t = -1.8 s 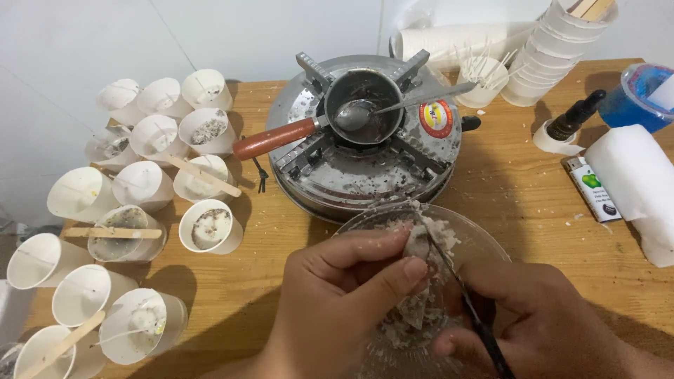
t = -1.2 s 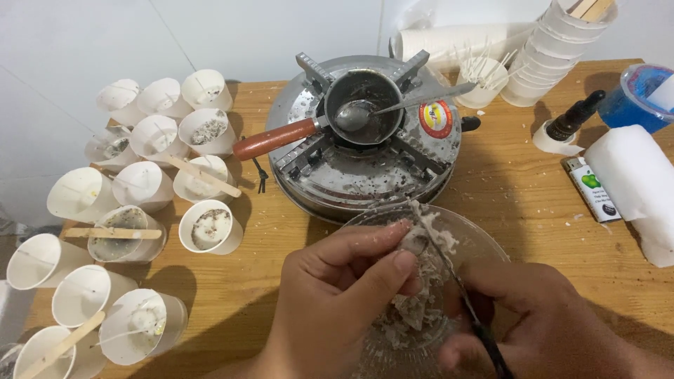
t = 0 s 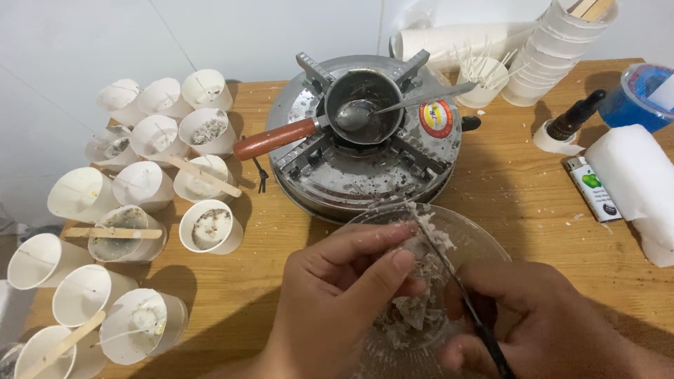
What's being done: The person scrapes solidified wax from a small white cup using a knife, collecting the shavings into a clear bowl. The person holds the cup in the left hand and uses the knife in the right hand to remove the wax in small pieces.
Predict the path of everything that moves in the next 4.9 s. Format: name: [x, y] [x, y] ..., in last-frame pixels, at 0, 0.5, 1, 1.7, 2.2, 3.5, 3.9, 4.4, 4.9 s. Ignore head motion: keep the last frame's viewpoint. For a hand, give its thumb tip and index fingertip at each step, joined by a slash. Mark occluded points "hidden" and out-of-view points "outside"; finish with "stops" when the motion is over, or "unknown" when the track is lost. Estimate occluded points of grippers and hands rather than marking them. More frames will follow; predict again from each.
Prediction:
small grey-white wax piece: [413, 248] [404, 247] [393, 243] [394, 244] [389, 241] [410, 249] [407, 241] stops
left hand: [407, 258]/[412, 232] [397, 253]/[362, 217] [395, 251]/[354, 227] [391, 251]/[349, 246] [384, 242]/[342, 249] [409, 264]/[390, 235] [411, 264]/[391, 228] [411, 266]/[401, 233] [404, 258]/[404, 228]
right hand: [449, 350]/[478, 335] [447, 355]/[471, 335] [446, 361]/[472, 340] [464, 363]/[471, 342] [451, 355]/[486, 339] [435, 348]/[473, 331] [434, 351]/[472, 329] [442, 353]/[470, 333] [454, 365]/[470, 335]

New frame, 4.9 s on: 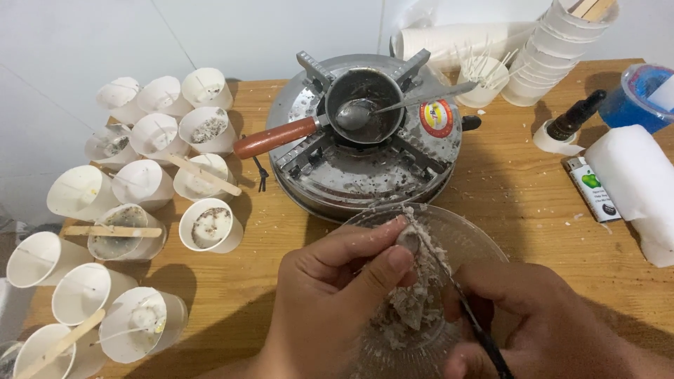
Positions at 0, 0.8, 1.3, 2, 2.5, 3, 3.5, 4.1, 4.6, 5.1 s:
small grey-white wax piece: [406, 243] [406, 240] [405, 243] [412, 244] [411, 245] [414, 249] [417, 252] [407, 232] [413, 238] [413, 242]
left hand: [404, 257]/[404, 227] [401, 254]/[396, 220] [400, 249]/[403, 228] [408, 255]/[404, 235] [405, 250]/[402, 236] [408, 254]/[406, 240] [414, 260]/[412, 249] [389, 244]/[396, 217] [408, 260]/[404, 228] [407, 257]/[406, 231]
right hand: [453, 364]/[469, 334] [457, 361]/[470, 335] [443, 350]/[477, 334] [460, 363]/[474, 336] [436, 353]/[466, 336] [447, 357]/[475, 339] [446, 363]/[475, 339] [440, 349]/[440, 311] [439, 344]/[458, 324] [445, 351]/[472, 327]

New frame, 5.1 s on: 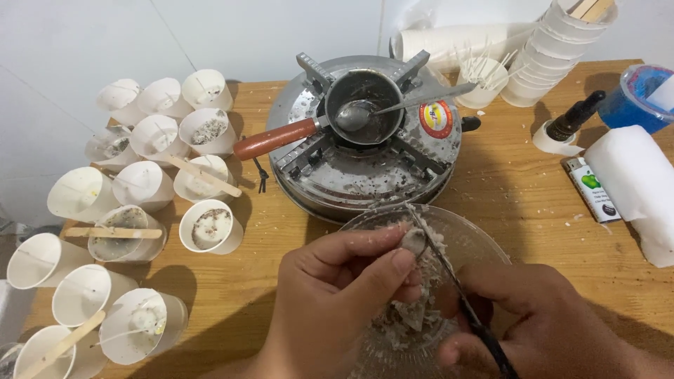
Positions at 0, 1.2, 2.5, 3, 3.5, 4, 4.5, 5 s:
small grey-white wax piece: [413, 242] [402, 230] [403, 232] [406, 234] [407, 237] [402, 237] [399, 236] [393, 229]
left hand: [407, 258]/[406, 232] [391, 246]/[393, 216] [392, 243]/[401, 222] [395, 248]/[403, 224] [399, 249]/[405, 227] [391, 245]/[400, 226] [388, 241]/[400, 221] [381, 237]/[395, 209]
right hand: [446, 352]/[472, 328] [445, 354]/[456, 323] [446, 352]/[469, 326] [452, 362]/[476, 336] [443, 358]/[478, 333] [435, 349]/[470, 331] [432, 347]/[480, 334] [433, 355]/[473, 341]

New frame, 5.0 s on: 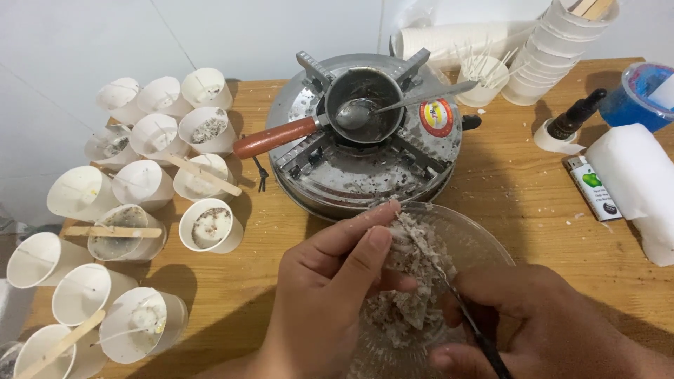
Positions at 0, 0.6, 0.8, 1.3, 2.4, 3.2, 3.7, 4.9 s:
small grey-white wax piece: [393, 228] [389, 231] [389, 229] [395, 230] [400, 238] stops
left hand: [381, 236]/[395, 208] [376, 233]/[390, 209] [377, 232]/[391, 206] [382, 236]/[394, 210] [404, 257]/[398, 224] [413, 265]/[404, 232] [399, 255]/[397, 230] [403, 261]/[376, 257]
right hand: [433, 354]/[473, 341] [432, 361]/[469, 337] [433, 351]/[471, 333] [430, 353]/[475, 333] [429, 340]/[458, 319] [429, 341]/[494, 330] [433, 345]/[464, 325] [431, 351]/[471, 329]

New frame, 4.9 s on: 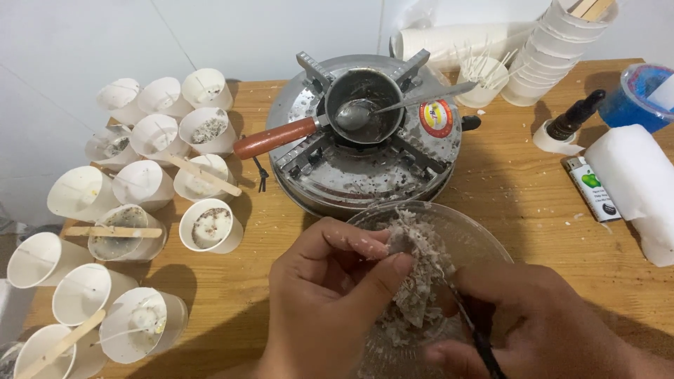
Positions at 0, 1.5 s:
left hand: [401, 260]/[375, 256] [395, 251]/[371, 230]
right hand: [430, 350]/[469, 328] [431, 353]/[483, 338]

